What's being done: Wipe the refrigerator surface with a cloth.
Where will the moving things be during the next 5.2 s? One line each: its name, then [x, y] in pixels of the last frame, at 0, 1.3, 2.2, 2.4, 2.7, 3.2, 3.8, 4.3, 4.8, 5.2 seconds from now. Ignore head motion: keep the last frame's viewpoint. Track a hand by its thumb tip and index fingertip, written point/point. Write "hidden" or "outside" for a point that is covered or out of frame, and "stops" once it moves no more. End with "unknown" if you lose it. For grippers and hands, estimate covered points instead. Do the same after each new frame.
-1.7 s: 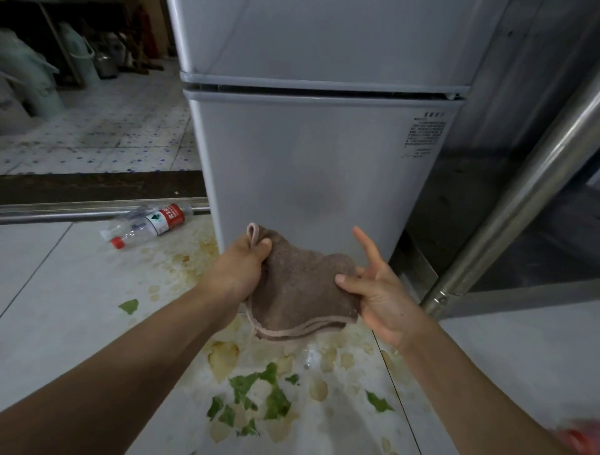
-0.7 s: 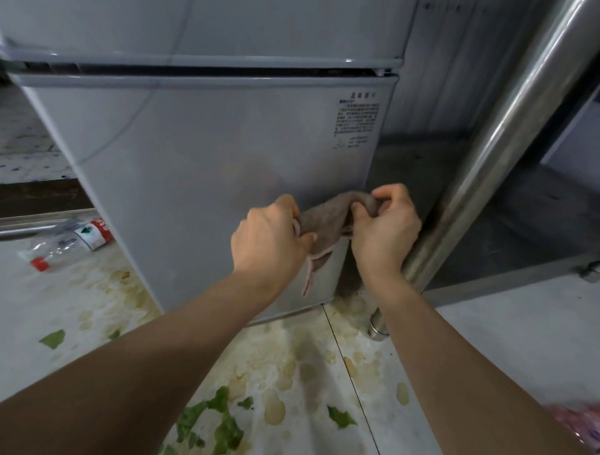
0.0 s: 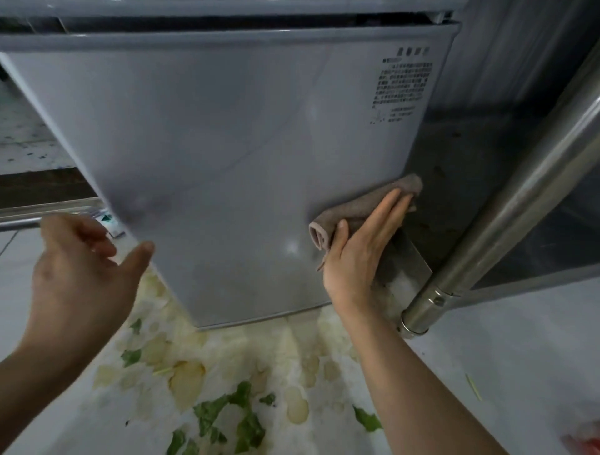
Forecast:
brown cleaning cloth: [361, 211] [299, 241] [253, 283] [209, 246] [214, 286] [196, 291] [280, 299] [252, 312] [214, 300] [342, 261]
left hand: [152, 238]/[102, 236] [163, 248]/[148, 240] [163, 266]/[153, 266] [164, 271]/[160, 266] [151, 298]/[158, 266] [142, 338]/[147, 309] [170, 327]/[177, 300] [175, 325]/[182, 294] [180, 307]/[184, 296] [210, 334]/[220, 305]
right hand: [340, 217]/[395, 192] [299, 243]/[301, 241] [263, 301]/[237, 296] [213, 256]/[194, 251] [219, 301]/[202, 297] [211, 318]/[191, 307] [295, 304]/[277, 302] [279, 331]/[253, 326] [235, 318]/[216, 315] [349, 278]/[326, 274]

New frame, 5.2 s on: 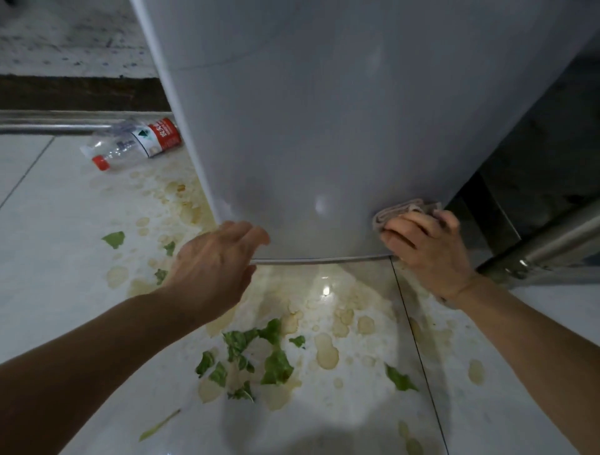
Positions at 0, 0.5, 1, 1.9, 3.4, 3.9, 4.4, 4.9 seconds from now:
brown cleaning cloth: [405, 213] [383, 225] [434, 208] [365, 255] [404, 247] [420, 227] [510, 110] outside
left hand: [253, 264]/[266, 236] [314, 217]/[331, 208] [357, 196]/[365, 191] [301, 242]/[318, 232] [393, 188]/[397, 178] [421, 163]/[417, 162] outside outside
right hand: [407, 233]/[384, 225] [387, 232]/[380, 221] [442, 210]/[474, 178] [373, 262]/[380, 247] [417, 247]/[419, 242] [430, 230]/[437, 207] [522, 100]/[562, 48] outside

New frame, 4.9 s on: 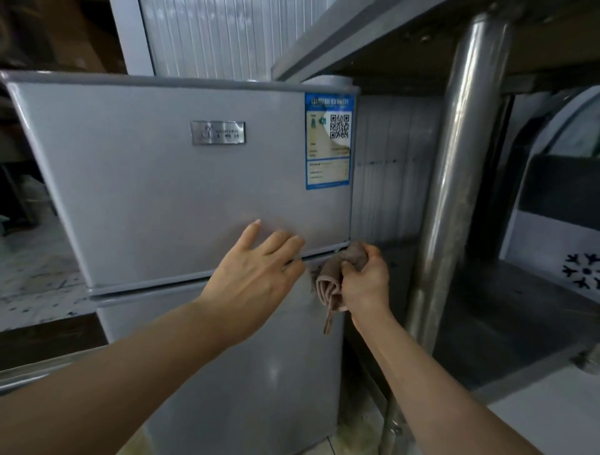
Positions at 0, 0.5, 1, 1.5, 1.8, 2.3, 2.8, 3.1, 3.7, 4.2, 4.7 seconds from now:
brown cleaning cloth: [337, 272] [352, 135] [338, 176] [333, 285] [224, 356] [54, 430] outside hidden outside outside outside
left hand: [266, 287]/[289, 267] [256, 207]/[285, 173] [249, 216]/[275, 176] [220, 314]/[244, 271] [104, 438]/[138, 362] outside/[0, 408] unknown
right hand: [342, 260]/[349, 240] [357, 126]/[382, 95] [347, 159]/[351, 136] [338, 289]/[351, 266] [228, 343]/[237, 311] [58, 420]/[64, 369] outside unknown

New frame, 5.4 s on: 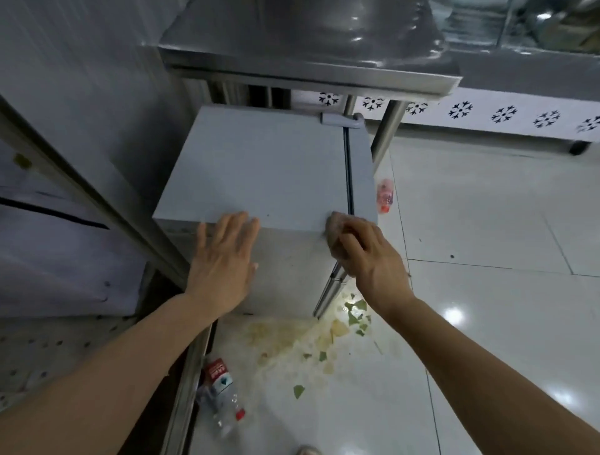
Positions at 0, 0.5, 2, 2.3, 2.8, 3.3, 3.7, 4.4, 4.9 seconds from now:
brown cleaning cloth: [337, 233] [348, 232] [228, 248] [202, 223] [190, 231] [203, 251] [224, 239] [279, 253] [314, 274]
left hand: [251, 264]/[253, 220] [257, 238]/[248, 217] [176, 234]/[164, 209] [173, 235]/[161, 212] [153, 266]/[137, 249] [161, 284]/[153, 268] [202, 274]/[182, 255] [237, 278]/[238, 258] [251, 281]/[260, 261]
right hand: [353, 258]/[345, 244] [339, 246]/[337, 237] [233, 270]/[218, 256] [205, 244]/[184, 221] [205, 259]/[182, 245] [210, 277]/[196, 263] [226, 253]/[206, 239] [276, 263]/[265, 251] [312, 282]/[309, 271]

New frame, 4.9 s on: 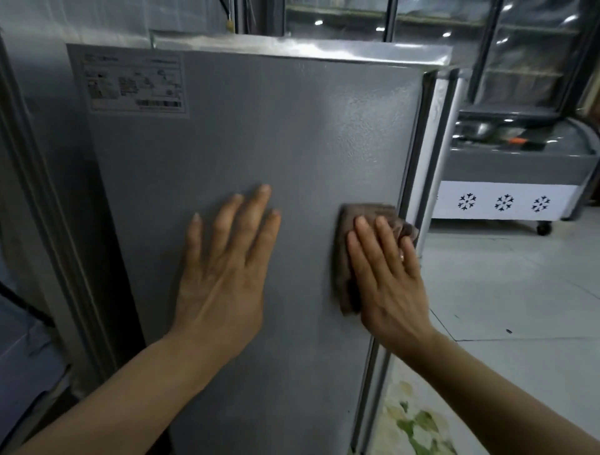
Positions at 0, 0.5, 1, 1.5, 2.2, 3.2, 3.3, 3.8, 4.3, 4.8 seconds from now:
brown cleaning cloth: [364, 239] [389, 250] [372, 266] [318, 340] [241, 353] [161, 287] [168, 326] [183, 302] [228, 386] [264, 384]
left hand: [243, 281]/[263, 211] [277, 283]/[310, 216] [240, 341]/[271, 284] [221, 354]/[241, 291] [164, 375]/[160, 303] [108, 395]/[78, 338] [110, 405]/[81, 346] [137, 428]/[120, 365] [174, 434]/[178, 362] [184, 438]/[198, 361]
right hand: [360, 272]/[356, 225] [376, 281]/[385, 239] [365, 289]/[369, 251] [327, 367]/[297, 342] [260, 395]/[227, 374] [162, 332]/[135, 305] [174, 366]/[146, 344] [191, 328]/[162, 310] [248, 417]/[218, 401] [287, 417]/[250, 406]

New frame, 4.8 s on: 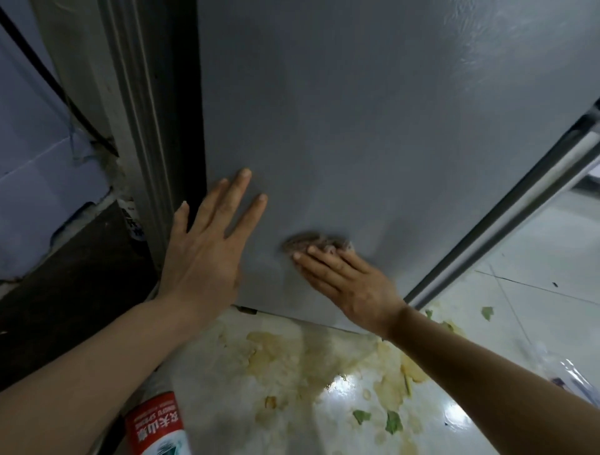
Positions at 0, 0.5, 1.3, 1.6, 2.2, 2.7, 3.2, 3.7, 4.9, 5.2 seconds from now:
brown cleaning cloth: [317, 246] [398, 233] [425, 264] [379, 306] [328, 306] [286, 286] [277, 251] [245, 203] [214, 291] [298, 312]
left hand: [230, 266]/[257, 195] [279, 270]/[325, 219] [294, 285]/[345, 240] [290, 287]/[338, 241] [250, 297]/[295, 248] [214, 292]/[247, 235] [194, 289]/[227, 234] [164, 302]/[169, 239] [163, 344]/[173, 291] [185, 345]/[204, 289]
right hand: [333, 282]/[299, 260] [396, 263]/[382, 242] [423, 283]/[416, 272] [386, 319]/[376, 308] [350, 335]/[324, 320] [297, 305]/[279, 294] [286, 273]/[270, 257] [250, 225]/[235, 203] [232, 315]/[205, 305] [321, 329]/[298, 322]

